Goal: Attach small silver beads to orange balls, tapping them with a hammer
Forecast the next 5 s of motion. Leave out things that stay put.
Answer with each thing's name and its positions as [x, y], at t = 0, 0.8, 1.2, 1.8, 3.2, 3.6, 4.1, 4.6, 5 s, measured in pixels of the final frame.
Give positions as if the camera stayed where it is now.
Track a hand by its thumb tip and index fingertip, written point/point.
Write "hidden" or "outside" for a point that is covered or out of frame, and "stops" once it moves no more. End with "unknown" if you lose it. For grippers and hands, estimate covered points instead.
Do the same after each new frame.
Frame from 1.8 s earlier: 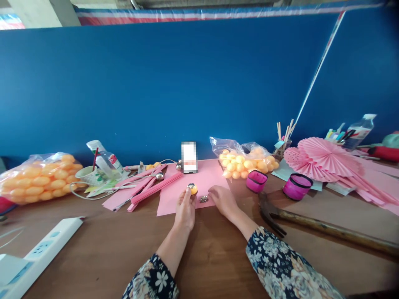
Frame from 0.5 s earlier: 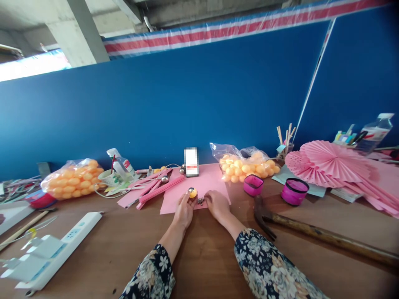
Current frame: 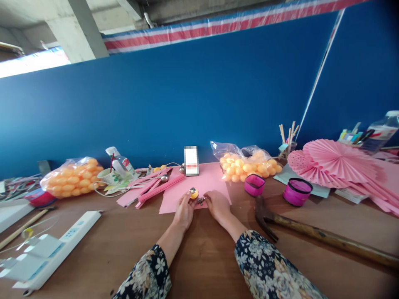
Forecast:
right hand: [207, 197]/[204, 197] [209, 196]/[207, 196] [207, 195]/[205, 195] [203, 192]/[202, 193] stops

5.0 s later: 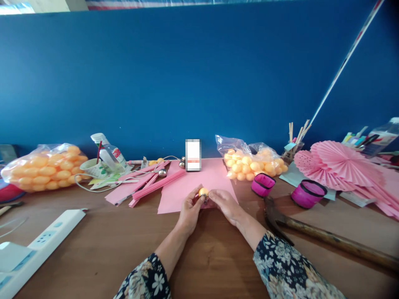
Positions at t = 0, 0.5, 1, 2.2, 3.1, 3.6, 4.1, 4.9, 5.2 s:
left hand: [204, 196]/[201, 185] [205, 197]/[201, 186] [205, 197]/[202, 186] [205, 196]/[203, 187] [206, 197]/[202, 186] [203, 194]/[201, 186] [195, 190]/[194, 183] stops
right hand: [210, 192]/[206, 197] [211, 193]/[207, 197] [210, 193]/[208, 197] [210, 191]/[210, 193] [211, 192]/[208, 190] [210, 193]/[209, 192] [213, 198]/[210, 198] stops

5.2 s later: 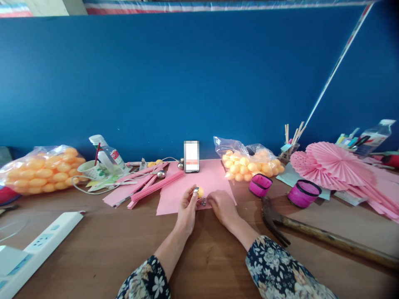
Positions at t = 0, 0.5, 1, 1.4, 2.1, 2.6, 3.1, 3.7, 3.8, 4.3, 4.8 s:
right hand: [210, 199]/[208, 202] [212, 193]/[208, 194] [210, 192]/[209, 191] [207, 196]/[207, 196] [208, 195]/[208, 198] stops

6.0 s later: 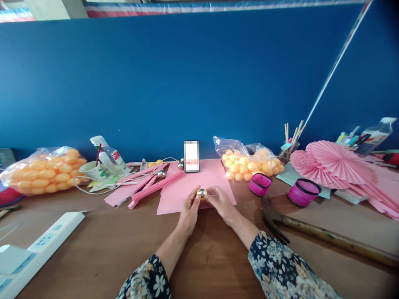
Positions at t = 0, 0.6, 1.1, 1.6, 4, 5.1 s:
left hand: [200, 195]/[199, 186] [202, 195]/[201, 188] [200, 195]/[200, 187] [199, 193]/[201, 186] [192, 194]/[196, 190] [193, 194]/[198, 191]

